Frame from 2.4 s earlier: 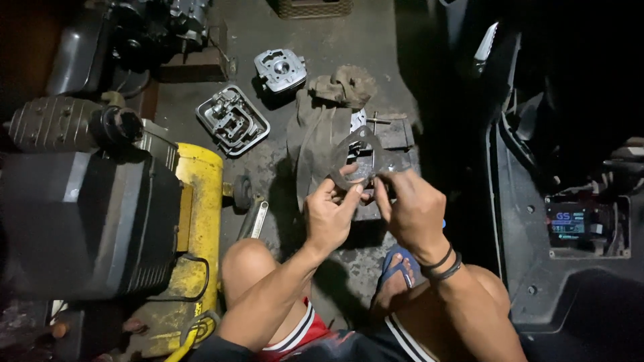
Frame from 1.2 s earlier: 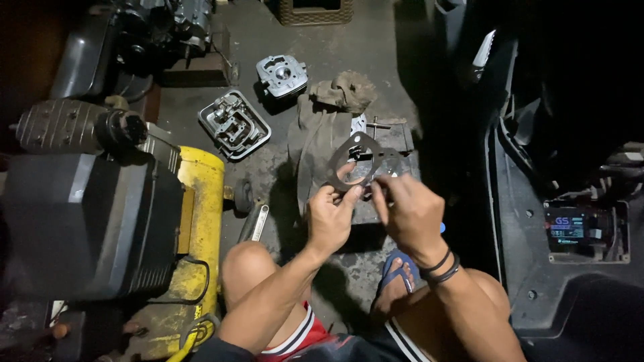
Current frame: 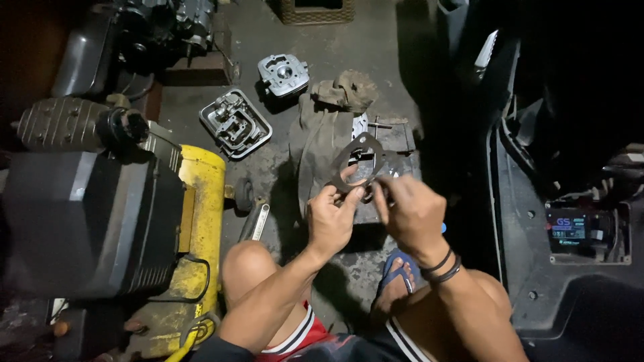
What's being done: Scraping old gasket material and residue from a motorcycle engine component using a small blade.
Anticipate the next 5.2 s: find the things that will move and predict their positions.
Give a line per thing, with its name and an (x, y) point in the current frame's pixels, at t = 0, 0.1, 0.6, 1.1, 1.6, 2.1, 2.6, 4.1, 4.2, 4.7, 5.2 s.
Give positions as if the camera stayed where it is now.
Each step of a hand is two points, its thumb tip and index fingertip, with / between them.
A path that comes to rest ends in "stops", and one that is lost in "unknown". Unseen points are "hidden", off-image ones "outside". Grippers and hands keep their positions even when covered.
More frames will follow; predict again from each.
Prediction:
grey metal cylinder head gasket: (364, 163) (363, 161) (364, 161) (362, 164) (367, 166) (356, 152) (364, 160) (370, 171) (369, 170) (369, 172) (371, 179)
small dark scraper piece: (374, 180) (373, 179) (372, 181) (383, 173) (451, 155) (436, 171) (428, 181) (417, 191) stops
left hand: (361, 191)/(356, 173) (361, 189)/(355, 170) (359, 189)/(354, 171) (363, 192)/(358, 170) (359, 185)/(355, 162) (344, 173)/(340, 149) (353, 178)/(348, 152) (356, 180)/(359, 160) (356, 179)/(360, 160) (352, 174)/(359, 158) (338, 164)/(342, 159)
right hand: (377, 181)/(379, 179) (375, 181)/(376, 181) (373, 183)/(374, 181) (388, 174)/(389, 173) (459, 159)/(456, 157) (431, 177)/(439, 168) (415, 186)/(414, 178) (406, 198)/(408, 201) (408, 197)/(410, 201) (406, 198)/(410, 203) (406, 202)/(413, 208)

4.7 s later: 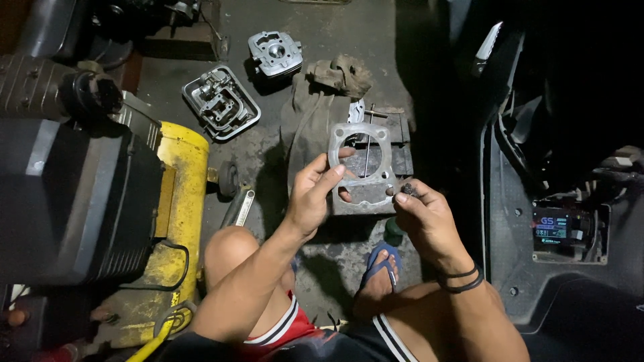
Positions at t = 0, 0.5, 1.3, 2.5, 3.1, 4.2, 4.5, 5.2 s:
grey metal cylinder head gasket: (361, 166) (362, 174) (374, 216) (386, 167) (375, 160) (340, 133) (339, 130) (340, 137)
small dark scraper piece: (409, 190) (407, 194) (425, 195) (437, 165) (412, 174) (401, 168) (391, 158) (367, 172)
left hand: (343, 168)/(351, 151) (329, 156)/(333, 151) (328, 157)/(345, 163) (375, 206)/(372, 197) (371, 200)/(369, 188) (345, 172)/(346, 187) (342, 171)/(346, 175) (345, 176)/(348, 198)
right hand: (397, 195)/(400, 201) (396, 199)/(403, 206) (419, 203)/(419, 207) (420, 168)/(429, 179) (401, 179)/(406, 192) (396, 175)/(398, 162) (389, 164)/(391, 159) (371, 172)/(373, 173)

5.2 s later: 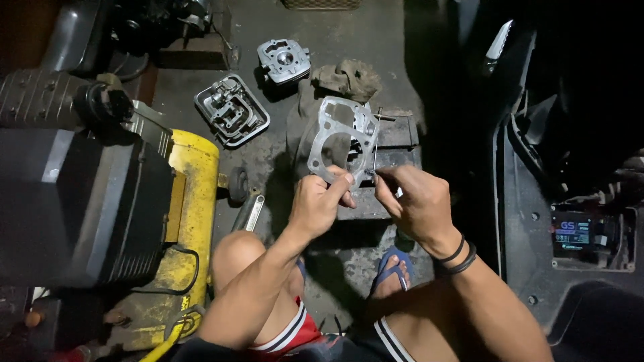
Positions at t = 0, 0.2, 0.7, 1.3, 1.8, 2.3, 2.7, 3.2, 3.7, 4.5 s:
small dark scraper piece: (371, 174) (367, 174) (368, 184) (375, 183) (378, 183) (378, 182) (375, 195) (381, 191) (382, 186) (382, 196)
left hand: (349, 179)/(353, 201) (349, 181)/(354, 198) (349, 182)/(354, 201) (352, 187)/(358, 205) (353, 188)/(359, 205) (355, 190)/(359, 208) stops
right hand: (375, 174)/(377, 176) (372, 174)/(374, 175) (364, 187)/(370, 185) (369, 190)/(382, 192) (376, 188)/(384, 188) (378, 182)/(384, 182) (375, 193)/(381, 199) (383, 192)/(392, 203) (383, 189)/(387, 190) (377, 197)/(386, 200)

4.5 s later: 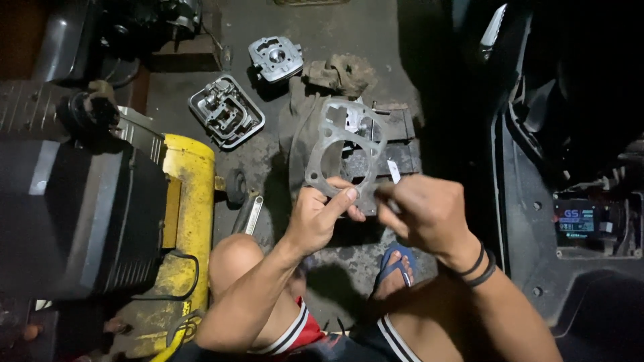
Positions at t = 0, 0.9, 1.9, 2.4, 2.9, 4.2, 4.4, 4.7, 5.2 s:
small dark scraper piece: (378, 193) (387, 181) (382, 191) (380, 195) (380, 194) (382, 182) (378, 192) (382, 180) (379, 183)
right hand: (373, 195)/(383, 198) (384, 183)/(389, 182) (376, 191)/(397, 207) (371, 200)/(395, 209) (377, 199)/(390, 201) (375, 188)/(393, 191) (374, 196)/(392, 202) (376, 186)/(393, 192) (379, 191)/(388, 188)

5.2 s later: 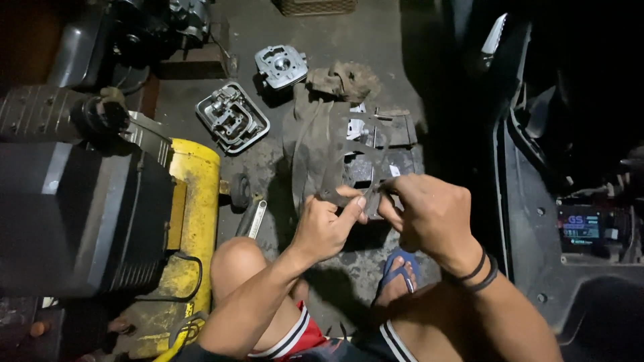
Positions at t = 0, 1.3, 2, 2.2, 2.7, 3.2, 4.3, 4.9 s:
small dark scraper piece: (383, 187) (376, 205) (380, 203) (385, 194) (387, 192) (388, 193) (390, 191) (384, 202)
right hand: (383, 195)/(393, 192) (372, 208)/(386, 213) (373, 204)/(387, 210) (378, 196)/(388, 194) (381, 197)/(392, 199) (381, 194)/(389, 196) (385, 195)/(392, 193) (377, 209)/(393, 211)

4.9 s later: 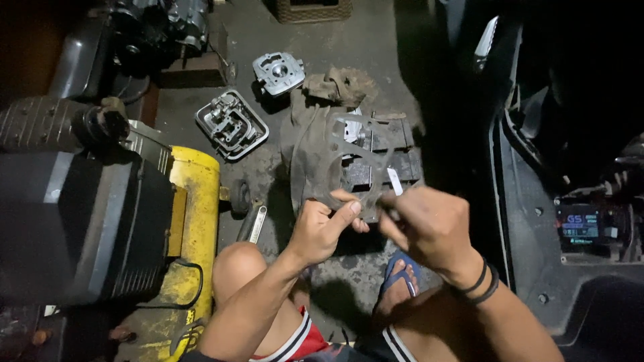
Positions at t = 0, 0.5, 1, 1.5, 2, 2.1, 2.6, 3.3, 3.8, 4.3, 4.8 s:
grey metal cylinder head gasket: (354, 160) (359, 160) (362, 160) (361, 160) (360, 160) (360, 159) (363, 160) (361, 161) (361, 166) (364, 169) (368, 165)
small dark scraper piece: (380, 204) (381, 205) (378, 208) (379, 205) (384, 201) (380, 204) (374, 214) (390, 191) (420, 170) (407, 166) (383, 193)
right hand: (373, 212)/(390, 213) (375, 210)/(383, 208) (369, 213)/(384, 216) (373, 208)/(385, 211) (378, 203)/(392, 207) (370, 211)/(388, 214) (368, 220)/(389, 224) (380, 199)/(407, 212) (428, 169)/(422, 168) (414, 166)/(410, 163) (394, 189)/(388, 187)

